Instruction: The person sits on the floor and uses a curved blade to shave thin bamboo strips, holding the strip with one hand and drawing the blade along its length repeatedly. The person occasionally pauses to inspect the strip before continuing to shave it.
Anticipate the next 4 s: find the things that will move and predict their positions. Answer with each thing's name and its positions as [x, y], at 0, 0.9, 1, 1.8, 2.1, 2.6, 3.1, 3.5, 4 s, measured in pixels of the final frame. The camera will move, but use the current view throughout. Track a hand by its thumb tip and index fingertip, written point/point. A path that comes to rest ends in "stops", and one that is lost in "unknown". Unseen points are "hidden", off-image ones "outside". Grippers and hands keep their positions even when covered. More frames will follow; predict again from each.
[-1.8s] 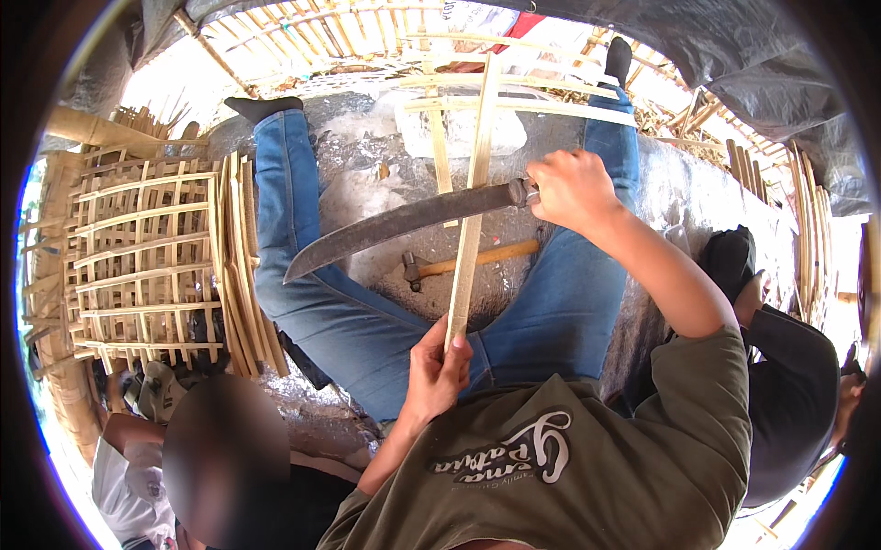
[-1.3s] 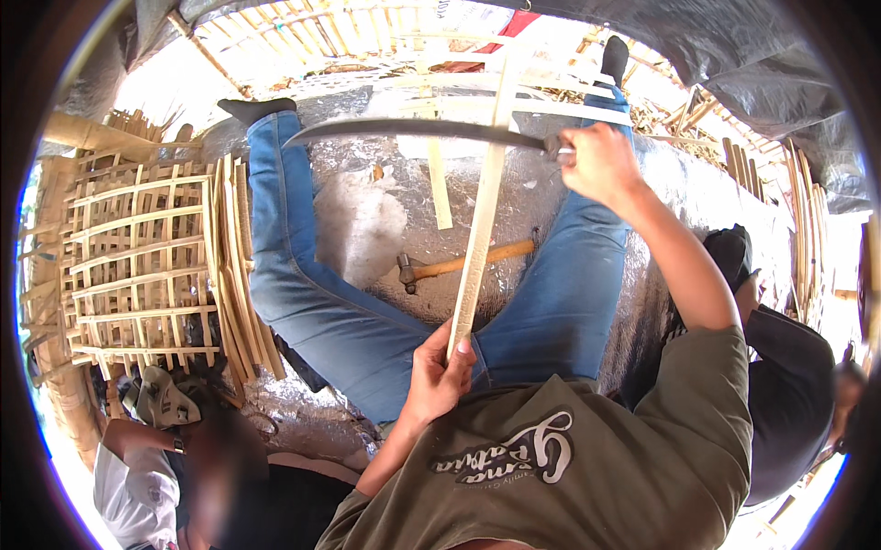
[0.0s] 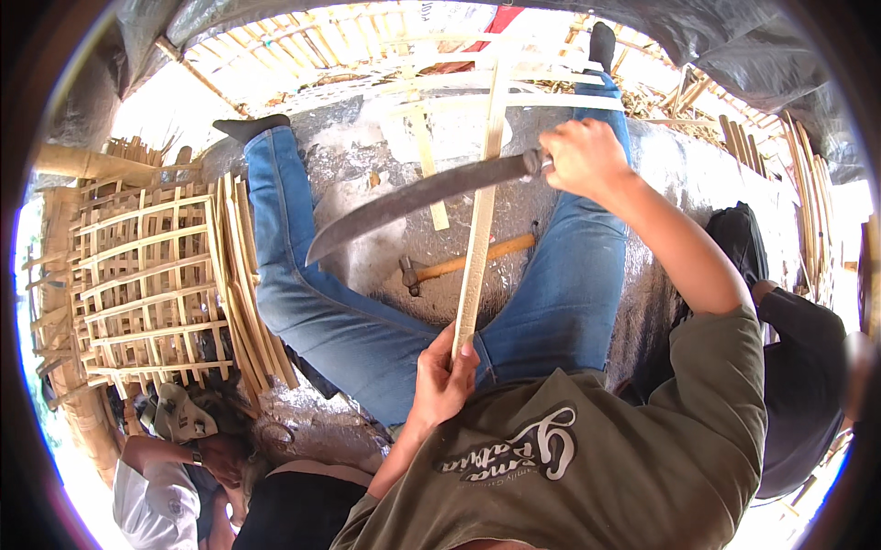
curved machete: [438, 187] [473, 55] [473, 51] outside [551, 25] [445, 34] [532, 28] outside [496, 34]
long bamboo strip: [485, 199] [482, 203] [480, 199] [421, 187] [446, 188] [474, 199] [490, 187] [411, 184] [353, 229]
left hand: [471, 342]/[474, 321] [467, 342]/[468, 317] [466, 337]/[469, 314] [444, 331]/[451, 322] [452, 332]/[451, 309] [465, 348]/[459, 321] [465, 353]/[463, 325] [437, 334]/[437, 314] [412, 336]/[407, 316]
right hand: [559, 157]/[557, 147] [584, 86]/[587, 79] [581, 72]/[585, 65] [612, 25]/[619, 16] [584, 49]/[587, 37] [563, 70]/[561, 51] [580, 48]/[583, 36] [577, 40]/[586, 42] [530, 132]/[533, 127]

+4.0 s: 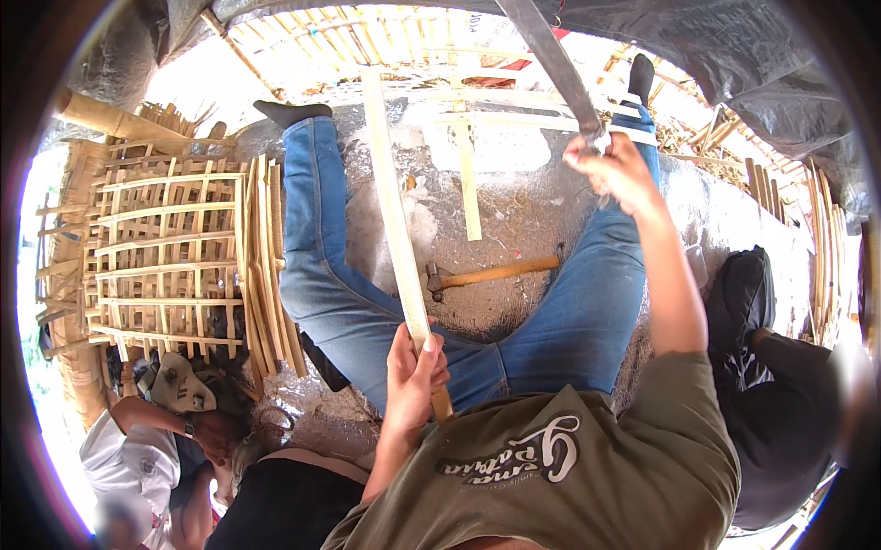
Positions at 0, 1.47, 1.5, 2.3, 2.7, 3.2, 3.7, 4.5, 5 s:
curved machete: [553, 62] [525, 154] [521, 151] [499, 193] [532, 179] [591, 177] [615, 176] [697, 83] [464, 168]
long bamboo strip: [395, 227] [382, 186] [382, 183] [387, 176] [395, 171] [457, 216] [502, 252] [492, 148] [382, 177]
left hand: [438, 338]/[435, 318] [464, 290]/[447, 265] [466, 288]/[448, 263] [476, 278]/[454, 250] [460, 267]/[458, 242] [268, 147]/[309, 194] [368, 233]/[357, 276] [400, 220]/[407, 256] [387, 238]/[402, 256]
right hand: [574, 159]/[576, 155] [532, 264]/[518, 256] [530, 265]/[516, 256] [524, 329]/[501, 301] [552, 323]/[539, 307] [638, 291]/[633, 272] [659, 268]/[659, 255] [683, 201]/[683, 177] [529, 278]/[530, 270]

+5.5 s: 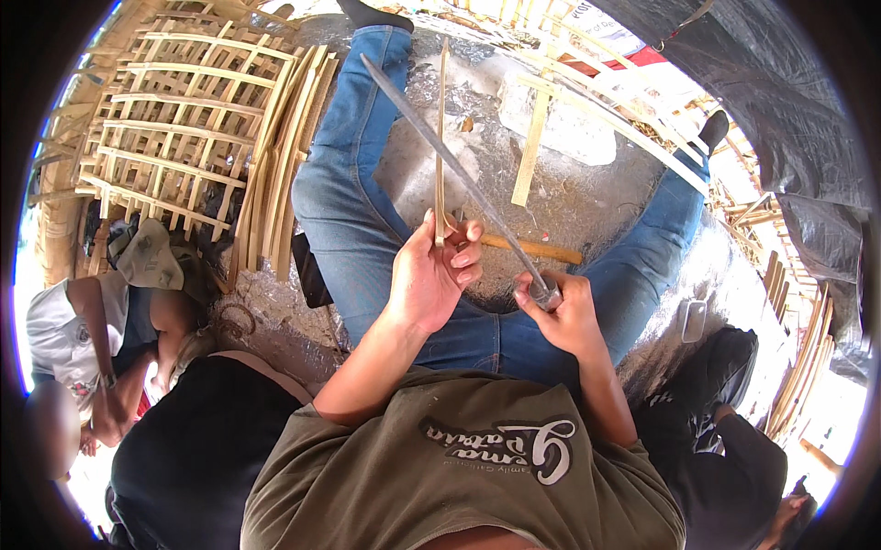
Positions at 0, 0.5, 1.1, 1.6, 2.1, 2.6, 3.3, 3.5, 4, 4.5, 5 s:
curved machete: [454, 165] [408, 214] [415, 208] [423, 195] [426, 188] [427, 184] [396, 222] [393, 218] [371, 228] [357, 178] [367, 185]
long bamboo strip: [440, 140] [447, 147] [450, 148] [451, 149] [449, 151] [445, 150] [443, 156] [439, 156] [427, 158] [403, 139] [431, 136]
left hand: [429, 211]/[452, 229] [438, 214]/[465, 230] [446, 232]/[469, 229] [447, 229]/[461, 245] [444, 232]/[471, 247] [460, 234]/[480, 237] [452, 247]/[450, 255] [445, 247]/[447, 256] [416, 242]/[428, 253] [400, 231]/[420, 240] [425, 237]/[442, 239]
right hand: [519, 292]/[526, 283] [512, 300]/[520, 288] [526, 289]/[528, 271] [541, 270]/[535, 245] [548, 249]/[534, 230] [531, 252]/[528, 234] [507, 278]/[511, 258] [501, 275]/[504, 255] [501, 251]/[487, 236] [497, 205]/[483, 183] [525, 221]/[506, 192]

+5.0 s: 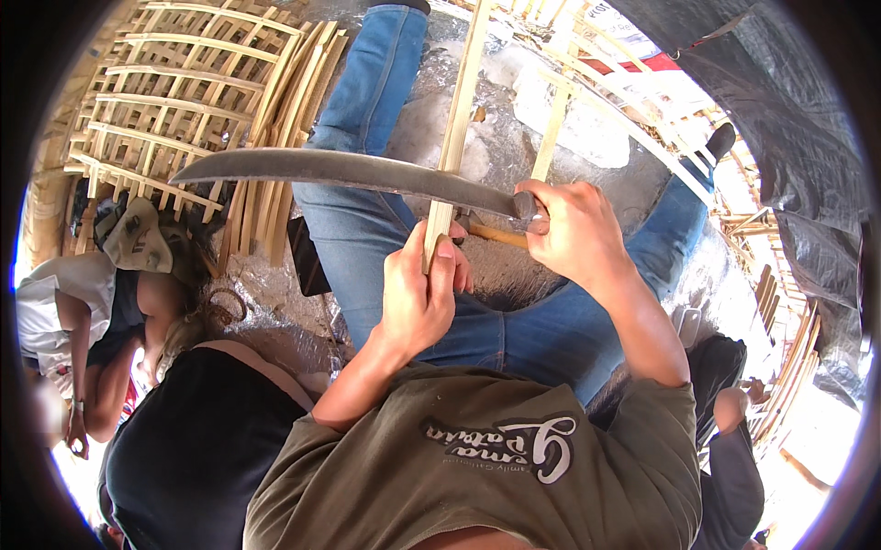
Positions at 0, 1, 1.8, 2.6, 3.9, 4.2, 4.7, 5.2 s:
curved machete: [379, 172] [451, 84] [451, 122] [582, 106] [490, 167] [472, 196] [483, 182] [541, 119]
long bamboo strip: [457, 126] [516, 141] [540, 152] [569, 182] [593, 172] stops
left hand: [445, 234]/[460, 236] [476, 261]/[487, 266] [489, 275]/[503, 279] [499, 287]/[513, 283] [545, 260]/[530, 276] [539, 268]/[527, 284] [551, 259]/[541, 276] [541, 277]/[530, 295]
right hand: [542, 222]/[524, 190] [608, 173]/[590, 148] [603, 195]/[591, 174] [627, 207]/[632, 202] [591, 257]/[586, 237] [597, 255]/[597, 240] [622, 233]/[626, 224] [644, 222]/[638, 196]

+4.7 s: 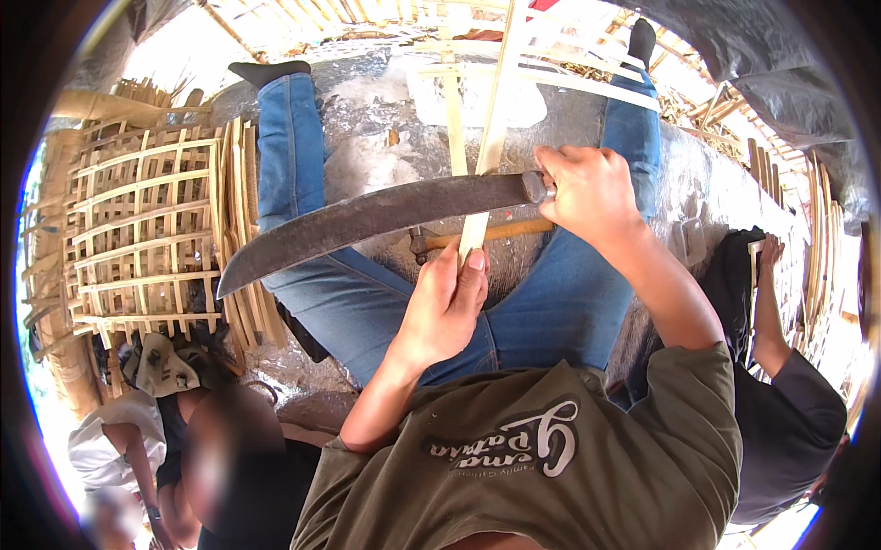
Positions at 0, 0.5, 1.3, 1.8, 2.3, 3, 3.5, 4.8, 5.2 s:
curved machete: [399, 206] [430, 118] [415, 110] [476, 30] [429, 56] [409, 106] [441, 85] [454, 102] [552, 34]
long bamboo strip: [490, 144] [495, 141] [485, 137] [492, 140] [480, 149] [490, 145] [481, 138] [507, 142] [517, 158]
left hand: [480, 250]/[483, 269] [482, 270]/[482, 290] [465, 267]/[466, 284] [471, 283]/[473, 300] [465, 300]/[464, 311] [461, 296]/[451, 295] [455, 294]/[448, 289] [463, 312]/[461, 311] [476, 308]/[482, 300]
right hand: [558, 186]/[554, 175] [579, 162]/[562, 139] [577, 120]/[574, 101] [599, 92]/[589, 82] [573, 107]/[570, 98] [569, 125]/[553, 100] [590, 129]/[565, 106] [608, 115]/[598, 100] [609, 102]/[608, 90]

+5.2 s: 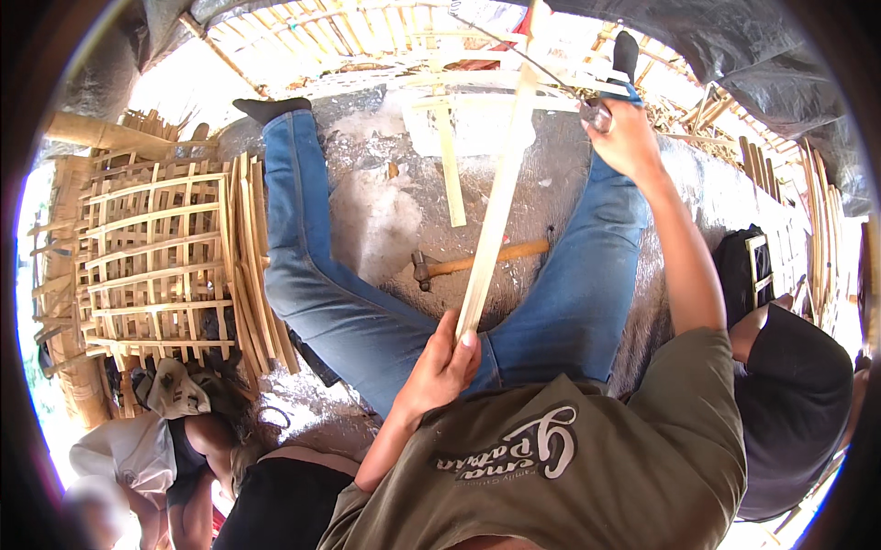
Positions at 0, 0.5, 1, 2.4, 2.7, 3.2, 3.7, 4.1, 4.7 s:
curved machete: [530, 60] [446, 138] [393, 237] [410, 168] [398, 223] [393, 177] [472, 58] [398, 149] [527, 64]
long bamboo strip: [504, 186] [478, 193] [467, 170] [480, 185] [472, 181] [484, 183] [485, 188] [457, 189] [466, 183]
left hand: [474, 330]/[481, 321] [462, 286]/[473, 294] [468, 284]/[454, 295] [475, 306]/[455, 321] [455, 302]/[439, 305] [460, 315]/[444, 315] [455, 335]/[438, 338] [444, 330]/[426, 333] [454, 338]/[447, 334]
right hand: [589, 121]/[588, 109] [523, 207]/[535, 210] [523, 249]/[514, 232] [540, 209]/[530, 202] [527, 217]/[526, 203] [540, 191]/[530, 170] [568, 129]/[566, 118] [539, 174]/[529, 158] [570, 131]/[578, 133]

